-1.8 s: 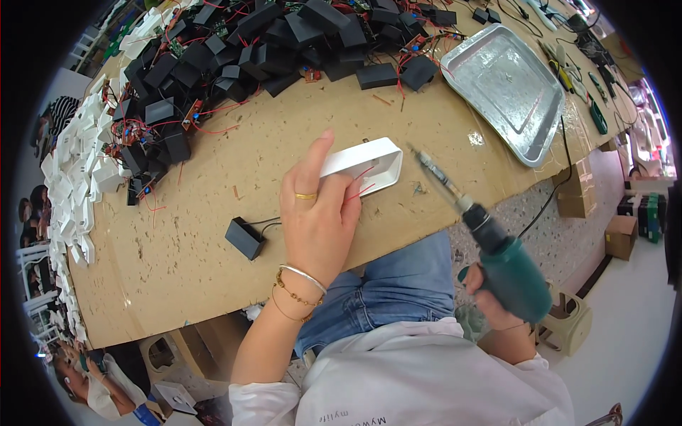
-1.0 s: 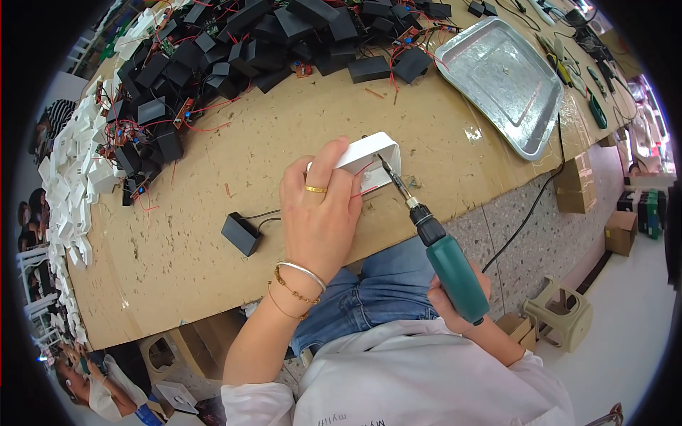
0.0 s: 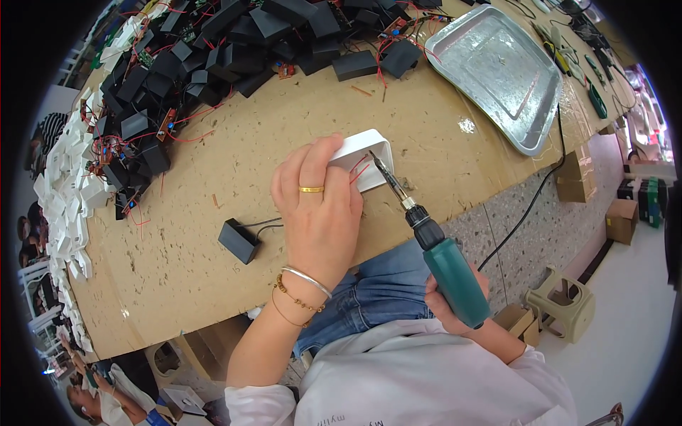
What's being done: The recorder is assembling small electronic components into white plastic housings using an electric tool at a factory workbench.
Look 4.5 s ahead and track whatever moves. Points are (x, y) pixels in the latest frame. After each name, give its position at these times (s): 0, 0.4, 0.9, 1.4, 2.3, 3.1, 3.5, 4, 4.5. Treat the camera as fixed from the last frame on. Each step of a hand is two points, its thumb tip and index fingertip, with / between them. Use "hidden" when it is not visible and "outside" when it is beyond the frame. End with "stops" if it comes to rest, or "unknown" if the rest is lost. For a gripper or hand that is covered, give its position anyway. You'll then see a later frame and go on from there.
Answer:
green soldering gun: (448, 266) (443, 265) (446, 259) (455, 256) (459, 256) (458, 260) (458, 258) (465, 265) (488, 283)
right hand: (424, 291)/(433, 276) (421, 294)/(430, 275) (417, 301)/(429, 265) (425, 300)/(430, 289) (435, 307)/(433, 274) (425, 306)/(430, 296) (426, 304)/(431, 291) (430, 308)/(434, 285) (448, 320)/(450, 287)

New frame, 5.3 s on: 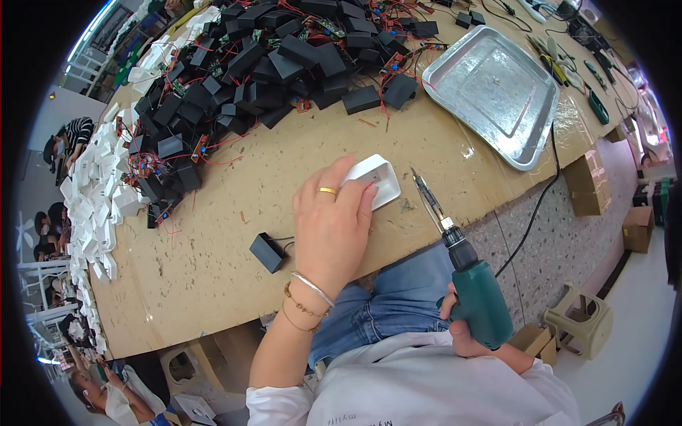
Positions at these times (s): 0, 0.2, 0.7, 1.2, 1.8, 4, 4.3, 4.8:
green soldering gun: (475, 288) (470, 290) (470, 290) (478, 286) (479, 283) (457, 249) stops
white plastic housing: (363, 186) (365, 186) (365, 187) (371, 182) (373, 181) (376, 175) stops
black box component with red wires: (269, 252) (270, 252) (271, 252) (279, 249) stops
left hand: (370, 197)/(357, 193) (372, 198)/(362, 193) (358, 211)/(352, 207) (372, 202)/(362, 190) (373, 194)/(364, 196) (374, 178)/(368, 178) (373, 180)/(369, 180) unknown
right hand: (438, 326)/(443, 315) (435, 328)/(441, 314) (437, 325)/(443, 308) (442, 322)/(446, 310) (445, 318)/(448, 308) (427, 294)/(438, 265) (431, 292)/(442, 264) (432, 291)/(441, 271)

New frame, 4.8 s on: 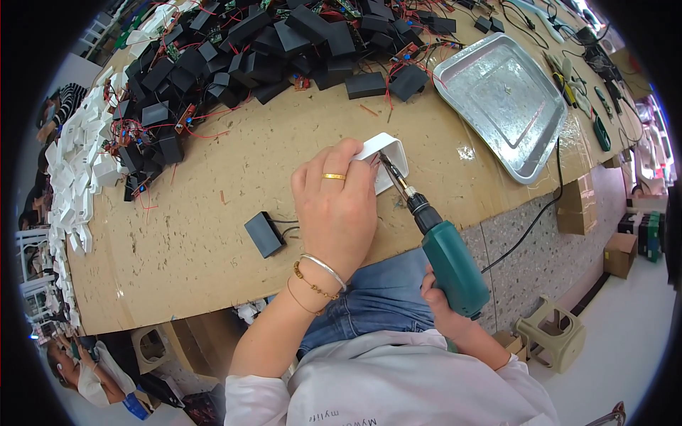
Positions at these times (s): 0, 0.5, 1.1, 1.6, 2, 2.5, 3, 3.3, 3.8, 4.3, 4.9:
green soldering gun: (448, 252) (450, 250) (453, 253) (453, 253) (457, 255) (457, 256) (453, 250) (453, 248) (456, 250) (468, 264) (468, 265)
right hand: (415, 294)/(425, 274) (420, 291)/(428, 267) (425, 292)/(430, 278) (425, 291)/(429, 281) (426, 293)/(431, 286) (427, 296)/(432, 274) (425, 290)/(432, 269) (426, 288)/(430, 278) (424, 290)/(430, 280) (437, 306)/(442, 266) (440, 304)/(442, 271)

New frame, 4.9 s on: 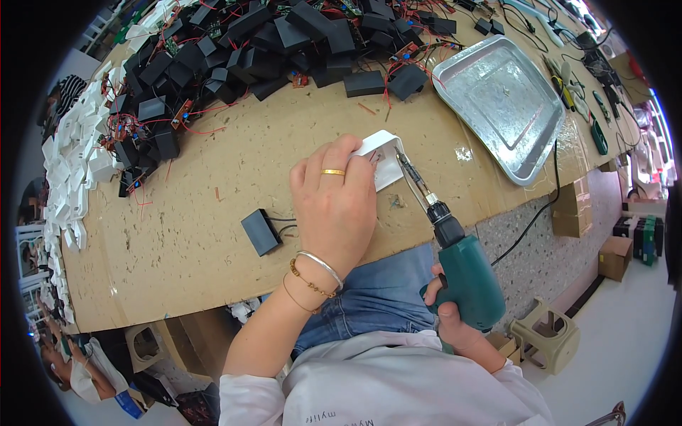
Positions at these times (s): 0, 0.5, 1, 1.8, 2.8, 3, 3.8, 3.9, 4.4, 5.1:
green soldering gun: (465, 265) (459, 262) (453, 256) (451, 251) (453, 251) (458, 253) (485, 266) (486, 266) (534, 192) (524, 119)
white plastic housing: (370, 164) (369, 164) (370, 165) (372, 164) (373, 162) (372, 162) (372, 163) (372, 163) (355, 162) (228, 332)
left hand: (366, 172)/(363, 168) (369, 170)/(364, 165) (370, 169)/(365, 166) (372, 166)/(367, 161) (372, 167)/(365, 163) (371, 167)/(366, 163) (368, 169)/(365, 166) (369, 171)/(364, 167) (358, 197)/(328, 139) (234, 340)/(230, 338)
right hand: (436, 305)/(437, 271) (429, 300)/(432, 277) (419, 297)/(426, 270) (423, 291)/(429, 269) (424, 292)/(431, 273) (430, 294)/(435, 272) (461, 315)/(445, 260) (460, 316)/(446, 258) (505, 228)/(514, 204) (522, 138)/(535, 140)

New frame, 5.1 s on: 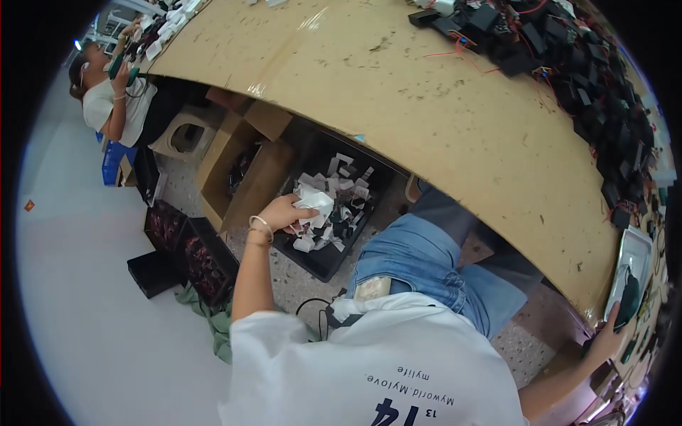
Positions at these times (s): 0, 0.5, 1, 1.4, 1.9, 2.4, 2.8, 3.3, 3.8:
green soldering gun: (628, 295) (626, 298) (620, 273) (643, 290) stops
white plastic housing: hidden outside outside outside (542, 162) (514, 152) (558, 200) (602, 208) (602, 208)
left hand: (316, 215)/(304, 209) (241, 110)/(238, 105) (400, 3)/outside (435, 10)/(434, 9) (507, 202)/(512, 186) (511, 184)/(515, 163) (554, 249)/(566, 211) (600, 185)/(604, 188) (573, 265)/(567, 269)
right hand: (618, 302)/(617, 310) (619, 305)/(628, 314) (613, 305)/(629, 291) (619, 200)/(632, 182) (612, 115)/(618, 98) unknown

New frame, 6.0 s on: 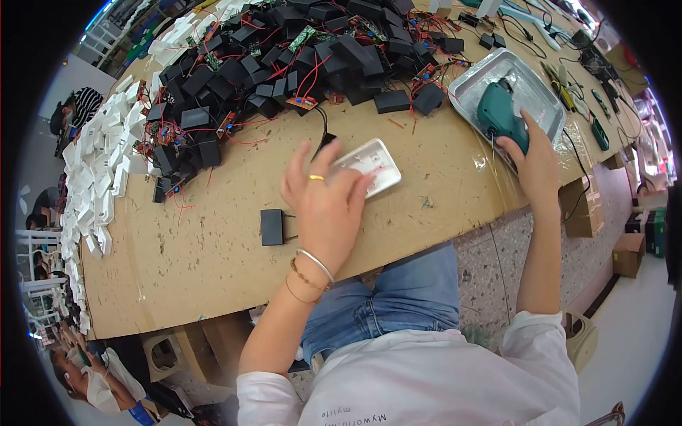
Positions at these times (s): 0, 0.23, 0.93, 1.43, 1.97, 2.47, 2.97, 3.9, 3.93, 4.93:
green soldering gun: (500, 112) (560, 152) (489, 286) (464, 278) (463, 272) (466, 268) (470, 267) (495, 295) stops
white plastic housing: (364, 170) (377, 183) stops
left hand: (366, 182)/(354, 184) (379, 199)/(368, 202) (372, 204)/(366, 204) (374, 202)/(369, 202) (376, 201)/(371, 200) (377, 200)/(372, 198) (375, 200)/(372, 197) (375, 202)/(372, 197) (375, 202)/(372, 197) (383, 210)/(373, 204)
right hand: (503, 137)/(526, 111) (526, 182)/(554, 157) (454, 314)/(460, 294) (436, 310)/(449, 282) (434, 306)/(448, 279) (434, 306)/(443, 293) (440, 303)/(445, 294) (451, 322)/(457, 308) (451, 323)/(457, 309) (456, 317)/(460, 307)

